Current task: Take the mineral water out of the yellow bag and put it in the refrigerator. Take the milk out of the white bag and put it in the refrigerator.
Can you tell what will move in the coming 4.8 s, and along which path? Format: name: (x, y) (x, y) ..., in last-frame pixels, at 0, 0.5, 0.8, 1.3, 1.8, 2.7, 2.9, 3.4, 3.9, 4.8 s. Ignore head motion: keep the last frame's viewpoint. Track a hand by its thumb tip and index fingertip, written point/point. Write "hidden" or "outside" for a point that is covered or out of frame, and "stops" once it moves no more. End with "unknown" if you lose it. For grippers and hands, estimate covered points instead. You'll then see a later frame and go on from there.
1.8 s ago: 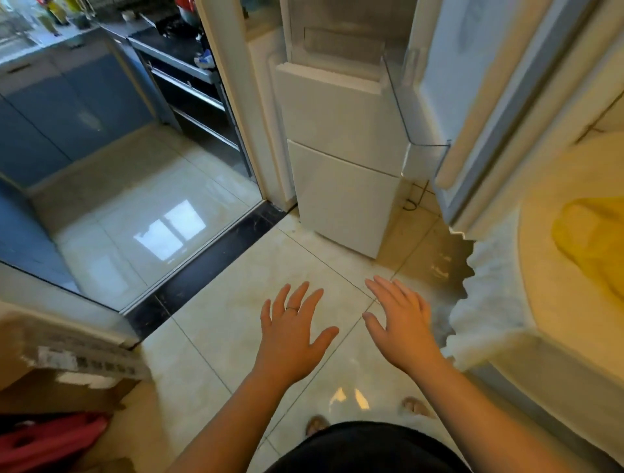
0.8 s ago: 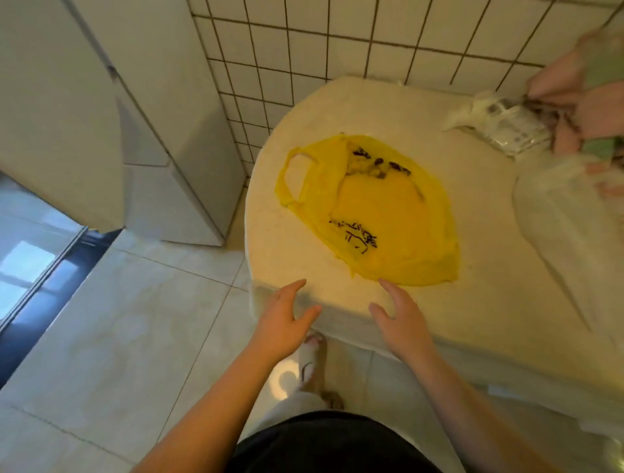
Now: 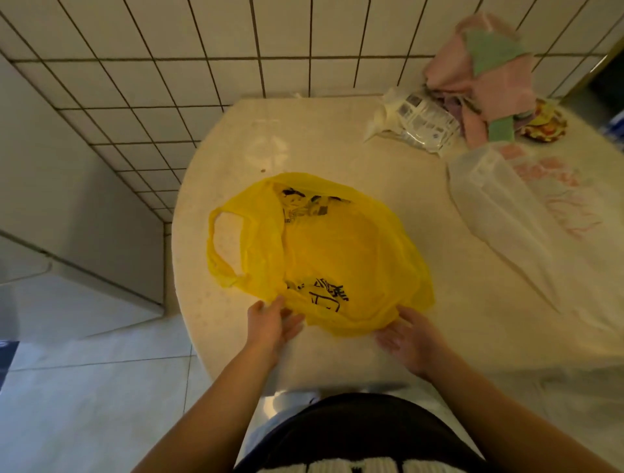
yellow plastic bag: (322, 252) (314, 206) (302, 161) (292, 122) (291, 127) stops
white plastic bag with red print: (541, 229) (541, 229) (541, 229) (541, 229) (541, 229) (541, 229) (541, 229) (541, 229) (538, 236) (591, 208)
left hand: (285, 296)/(276, 300) (283, 244)/(281, 247) (280, 194)/(277, 196) (269, 143)/(268, 149) (309, 196)/(296, 191) (456, 297)/(438, 266) (517, 293)/(490, 265) (599, 253)/(520, 246) (569, 242)/(517, 238) (522, 193)/(525, 191)
right hand: (396, 310)/(386, 310) (378, 234)/(372, 236) (364, 176)/(358, 175) (343, 127)/(338, 132) (350, 186)/(354, 179) (485, 296)/(489, 266) (556, 290)/(550, 261) outside (599, 254)/(620, 257) outside

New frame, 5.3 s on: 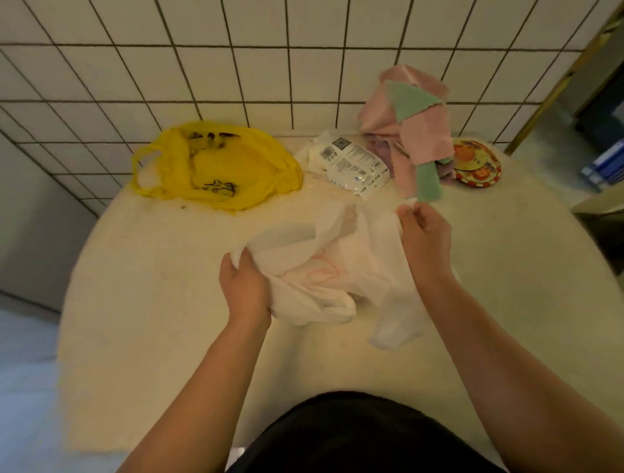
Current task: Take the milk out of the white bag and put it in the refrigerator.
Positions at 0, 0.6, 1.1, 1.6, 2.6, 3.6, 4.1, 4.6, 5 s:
white plastic bag with red print: (331, 273) (141, 305) (143, 321) (167, 315) (177, 270) (160, 267) (163, 285) (157, 283) (175, 303)
left hand: (249, 251)/(256, 255) (26, 286)/(40, 287) (114, 318)/(99, 287) (126, 355)/(132, 326) (136, 206)/(117, 222) (150, 264)/(154, 242) (84, 307)/(85, 283) (126, 330)/(140, 316) (148, 382)/(163, 360)
right hand: (402, 208)/(405, 228) (211, 242)/(214, 258) (172, 264)/(180, 230) (170, 355)/(174, 310) (208, 222)/(225, 226) (136, 259)/(148, 230) (170, 296)/(174, 273) (190, 306)/(189, 299) (228, 339)/(235, 334)

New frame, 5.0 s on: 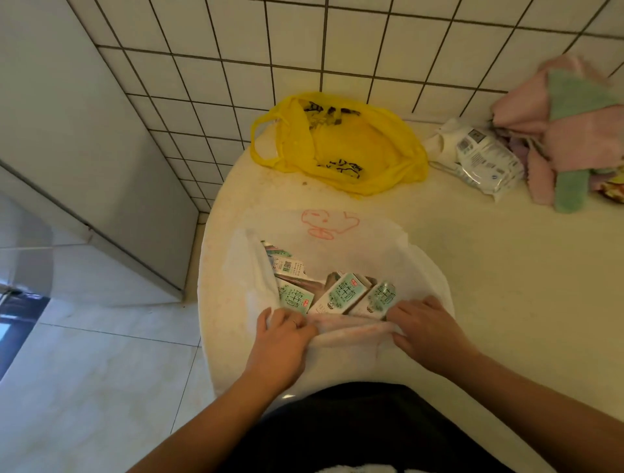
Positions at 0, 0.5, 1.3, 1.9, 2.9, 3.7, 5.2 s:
white plastic bag with red print: (336, 288) (331, 297) (314, 285) (317, 275) (310, 278) (317, 282) (317, 282)
green and white milk carton: (285, 265) (285, 265) (285, 265) (285, 265) (263, 232) (287, 230) outside
green and white milk carton: (293, 296) (293, 296) (293, 296) (293, 296) (293, 296) (285, 298) outside
left hand: (299, 360)/(312, 341) (301, 315)/(288, 310) (248, 235)/(251, 229) (242, 236)/(241, 230) (255, 300)/(259, 295) (280, 303)/(270, 274) outside
right hand: (396, 333)/(397, 329) (387, 296)/(388, 266) (312, 252)/(306, 228) (332, 217)/(328, 208) (282, 246)/(274, 225) (296, 249)/(304, 236) outside

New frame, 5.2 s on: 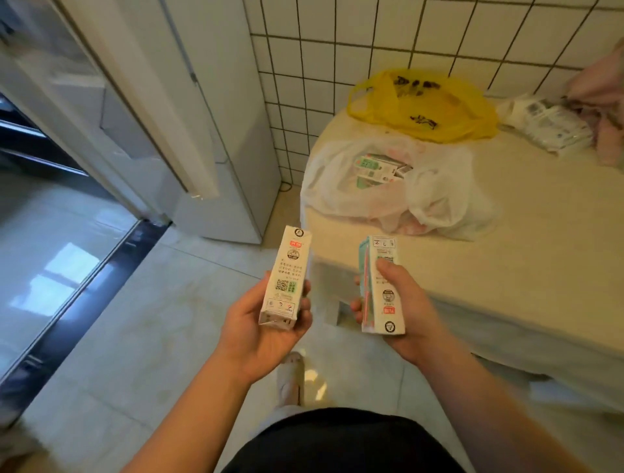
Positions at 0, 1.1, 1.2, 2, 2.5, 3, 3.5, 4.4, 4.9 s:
green and white milk carton: (381, 285) outside outside outside outside outside (99, 6) (113, 38) (115, 25)
green and white milk carton: (286, 277) outside outside outside outside outside (87, 6) (107, 47) (105, 34)
left hand: (282, 278)/(311, 266) outside outside outside outside outside outside (87, 39)/(97, 37) unknown
right hand: (375, 262)/(358, 263) outside outside outside outside outside outside/(95, 10) (97, 39)/(119, 32) (114, 34)/(111, 28)

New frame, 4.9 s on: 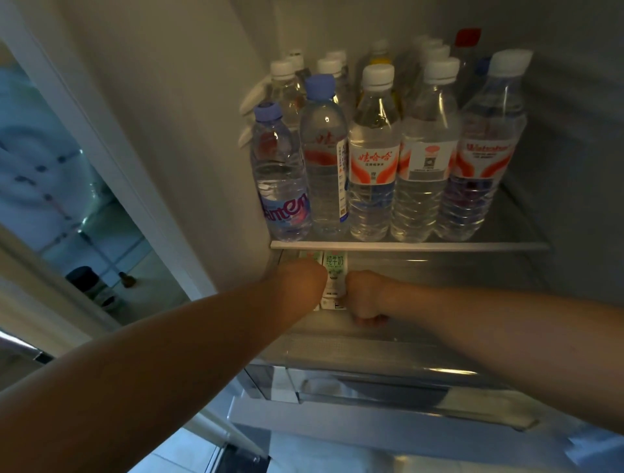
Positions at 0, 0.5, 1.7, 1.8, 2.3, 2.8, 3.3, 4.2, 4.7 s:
green and white milk carton: (310, 291) (310, 271) (307, 284) (307, 284) (307, 284) (307, 284) hidden hidden hidden
right hand: (348, 306)/(355, 306) (352, 300)/(356, 294) outside outside unknown

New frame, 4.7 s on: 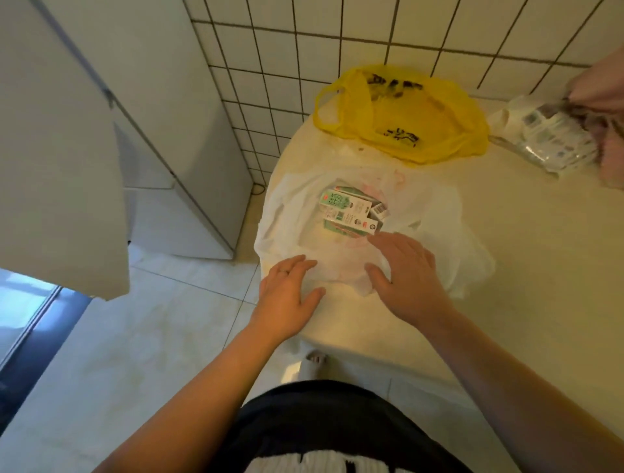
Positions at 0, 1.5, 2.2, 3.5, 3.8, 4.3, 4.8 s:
green and white milk carton: (350, 223) (340, 221) (377, 215) outside outside outside outside
green and white milk carton: (345, 203) (342, 206) (320, 201) outside outside outside outside
left hand: (322, 286)/(314, 259) (327, 206)/(327, 188) (305, 185)/(306, 174) outside outside outside outside
right hand: (370, 266)/(370, 239) (340, 222)/(339, 209) (388, 204)/(372, 203) (94, 450)/(134, 441) outside outside outside

